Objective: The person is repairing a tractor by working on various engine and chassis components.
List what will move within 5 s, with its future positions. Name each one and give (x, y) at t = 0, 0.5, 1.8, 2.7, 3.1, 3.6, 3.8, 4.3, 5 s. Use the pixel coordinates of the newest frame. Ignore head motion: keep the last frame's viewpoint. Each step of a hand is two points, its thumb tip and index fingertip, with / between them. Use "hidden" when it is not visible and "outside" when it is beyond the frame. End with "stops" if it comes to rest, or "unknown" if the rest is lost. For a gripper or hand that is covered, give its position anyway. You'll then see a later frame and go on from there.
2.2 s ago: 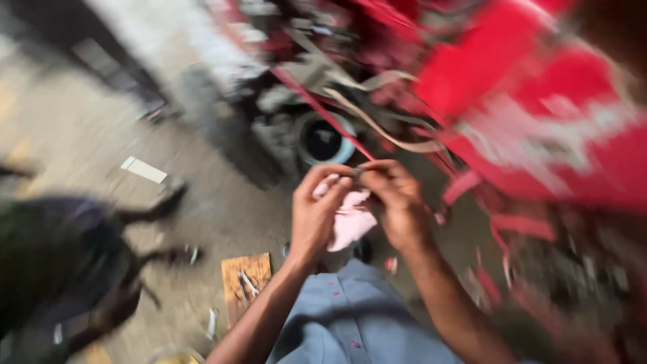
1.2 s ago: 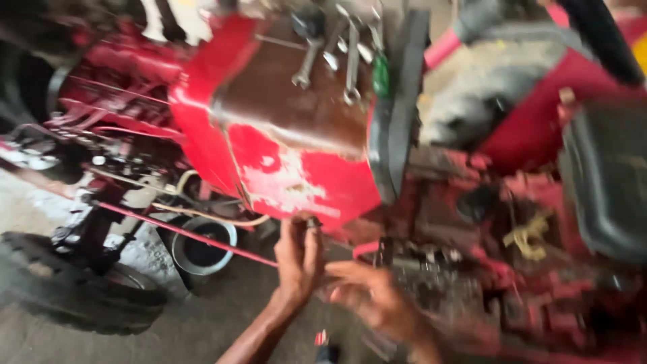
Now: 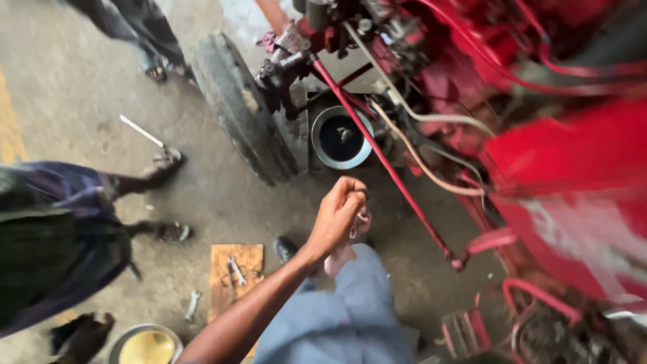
pink cloth rag: (345, 249) (307, 209) hidden hidden hidden hidden hidden hidden hidden
left hand: (361, 195)/(364, 194) (310, 174)/(307, 173) (302, 109)/(305, 110) (297, 102)/(297, 95) (298, 103)/(298, 96) (299, 105)/(301, 100) (300, 106)/(301, 100) (300, 105)/(299, 97) (300, 106)/(297, 96)
right hand: (560, 320)/(547, 312) (334, 187)/(334, 188) (306, 114)/(305, 107) (302, 98)/(299, 98) (301, 94)/(301, 94) (301, 97)/(300, 98) (301, 98)/(301, 99) (301, 111)/(300, 105) (301, 100)/(300, 97)

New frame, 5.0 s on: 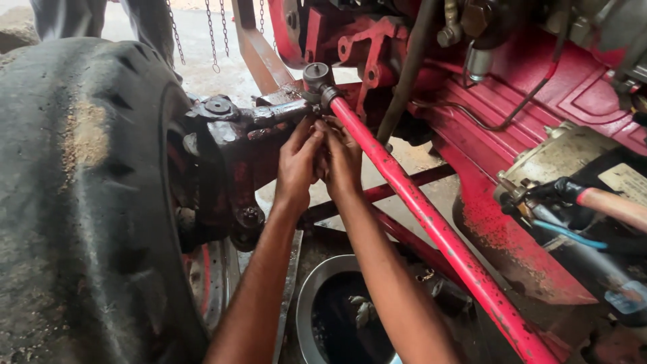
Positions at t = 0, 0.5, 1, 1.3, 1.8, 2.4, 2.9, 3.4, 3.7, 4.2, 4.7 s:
left hand: (318, 131)/(316, 115) (318, 133)/(316, 115) (319, 135)/(317, 114) (318, 135)/(316, 115) (317, 135)/(314, 115) (315, 134)/(314, 114) (312, 131)/(314, 113) (314, 127)/(318, 110) (316, 125)/(320, 108) (304, 125)/(306, 114) (299, 128)/(303, 119)
right hand: (323, 124)/(322, 121) (327, 122)/(325, 121) (327, 123)/(327, 122) (326, 122)/(325, 117) (328, 122)/(327, 118) (332, 118)/(319, 131) (334, 116)/(318, 125) (335, 111)/(322, 123) (336, 107)/(319, 119) (335, 103)/(318, 113) (331, 103)/(317, 115)

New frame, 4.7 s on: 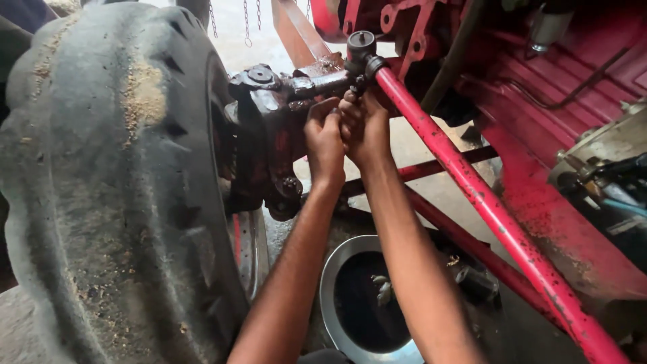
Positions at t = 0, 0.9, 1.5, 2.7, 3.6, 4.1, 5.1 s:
left hand: (335, 109)/(338, 100) (341, 110)/(351, 110) (402, 72)/(400, 61) (462, 35)/(479, 5) (451, 22)/outside (449, 37)/outside (473, 79)/(483, 55)
right hand: (368, 84)/(353, 96) (367, 89)/(354, 95) (427, 84)/(416, 100) (423, 101)/(422, 98) (358, 163)/(367, 167) (352, 164)/(365, 164) (356, 160)/(363, 163)

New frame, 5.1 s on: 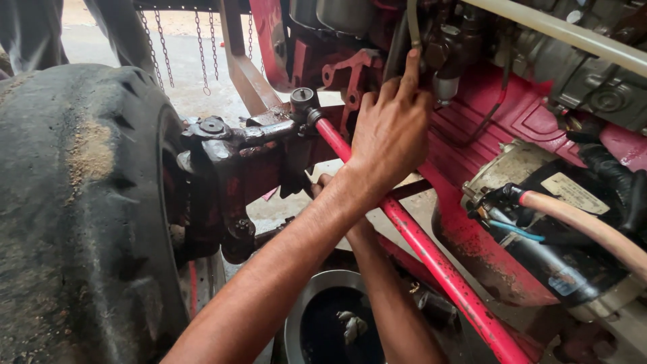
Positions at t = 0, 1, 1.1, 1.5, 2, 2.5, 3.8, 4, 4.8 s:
left hand: (407, 122)/(413, 103) (372, 97)/(392, 47) (372, 96)/(387, 44) (385, 92)/(400, 55) (383, 95)/(406, 54) (379, 69)/(399, 50) (401, 96)/(410, 79) (397, 97)/(414, 83) (406, 56)/(402, 65)

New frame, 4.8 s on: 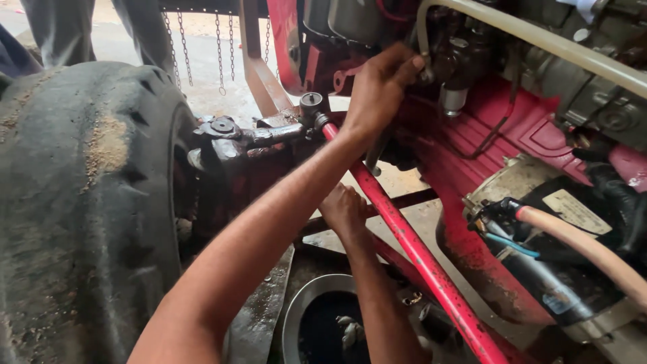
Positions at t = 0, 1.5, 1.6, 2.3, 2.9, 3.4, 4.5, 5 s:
long silver ring wrench: hidden hidden hidden outside (336, 265) (337, 207) (324, 218) (343, 204)
left hand: (421, 59)/(416, 68) (363, 319)/(362, 312) outside/(339, 356) outside (280, 319)/(280, 310) (322, 158)/(328, 160) (311, 165)/(319, 154) (309, 166)/(316, 162)
right hand: (317, 192)/(329, 196) (275, 307)/(279, 303) (276, 353)/(279, 346) outside (325, 238)/(321, 211) (325, 176)/(320, 171) (324, 228)/(321, 231) (357, 224)/(355, 230)

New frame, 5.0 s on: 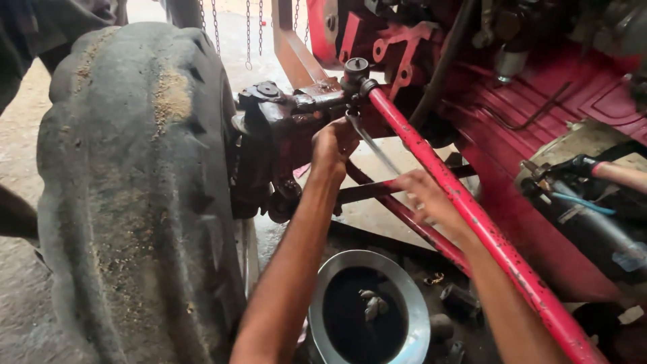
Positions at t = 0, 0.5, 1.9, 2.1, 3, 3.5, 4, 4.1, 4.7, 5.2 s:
long silver ring wrench: (382, 157) (395, 142) (396, 148) (395, 164) (390, 152) (357, 173) (386, 158) (374, 171) (379, 166) (375, 171)
right hand: (398, 179)/(393, 187) (429, 166)/(416, 166) (401, 188)/(392, 190) (423, 184)/(414, 189) (434, 175)/(426, 176) (365, 199)/(357, 186) (412, 187)/(405, 189) (390, 195)/(380, 195) (398, 189)/(390, 186) (432, 64)/(430, 73)

